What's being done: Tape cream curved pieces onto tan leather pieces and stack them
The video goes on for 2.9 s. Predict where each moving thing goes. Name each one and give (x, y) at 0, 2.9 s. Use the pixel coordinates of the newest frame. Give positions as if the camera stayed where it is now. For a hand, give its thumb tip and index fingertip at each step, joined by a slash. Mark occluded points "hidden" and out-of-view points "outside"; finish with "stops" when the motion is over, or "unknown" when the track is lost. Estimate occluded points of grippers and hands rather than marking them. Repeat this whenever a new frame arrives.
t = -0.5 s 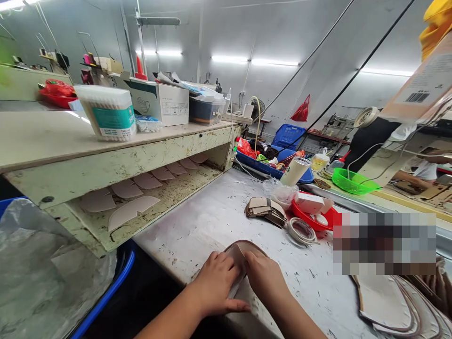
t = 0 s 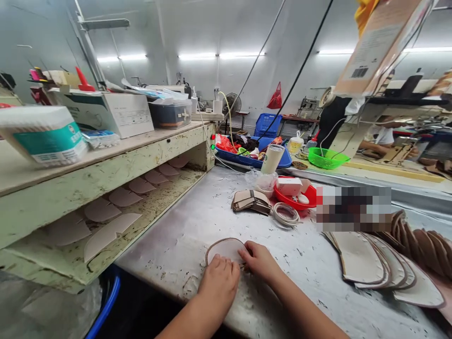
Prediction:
left hand: (229, 276)/(234, 262) (226, 247)/(225, 237)
right hand: (240, 250)/(243, 257) (231, 267)/(243, 232)

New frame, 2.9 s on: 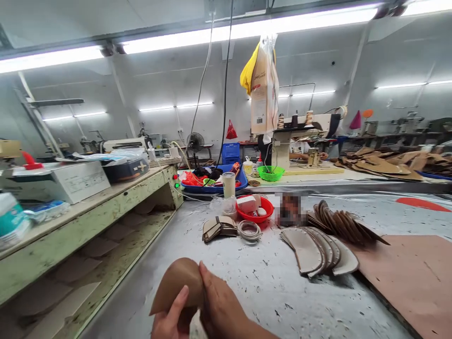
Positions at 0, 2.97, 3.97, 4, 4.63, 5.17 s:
cream curved piece: hidden hidden (215, 287) (215, 287) (209, 296) (208, 296)
tan leather piece: (179, 285) hidden (217, 288) (217, 288) (212, 295) (211, 295)
thin white tape roll: (249, 228) hidden (286, 315) (284, 316) (246, 323) (246, 328)

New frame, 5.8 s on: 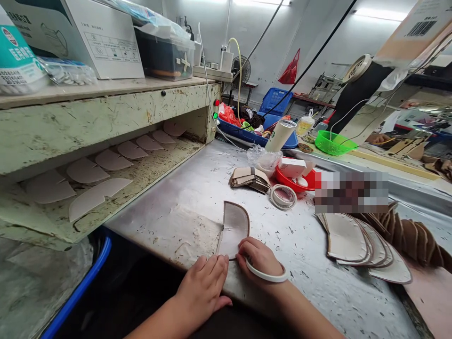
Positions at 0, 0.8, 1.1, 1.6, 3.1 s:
cream curved piece: (234, 230) (238, 237) (239, 237) (245, 238) (259, 240)
tan leather piece: (237, 230) (241, 239) (242, 239) (245, 241) (257, 243)
thin white tape roll: (266, 269) (269, 276) (273, 272) (273, 278) (298, 281)
left hand: (235, 302)/(229, 261) (245, 300)/(234, 259) (248, 306)/(238, 260) (248, 296)/(239, 260) (269, 319)/(261, 262)
right hand: (241, 254)/(239, 258) (243, 263)/(242, 261) (247, 254)/(246, 257) (248, 255)/(247, 258) (273, 262)/(271, 264)

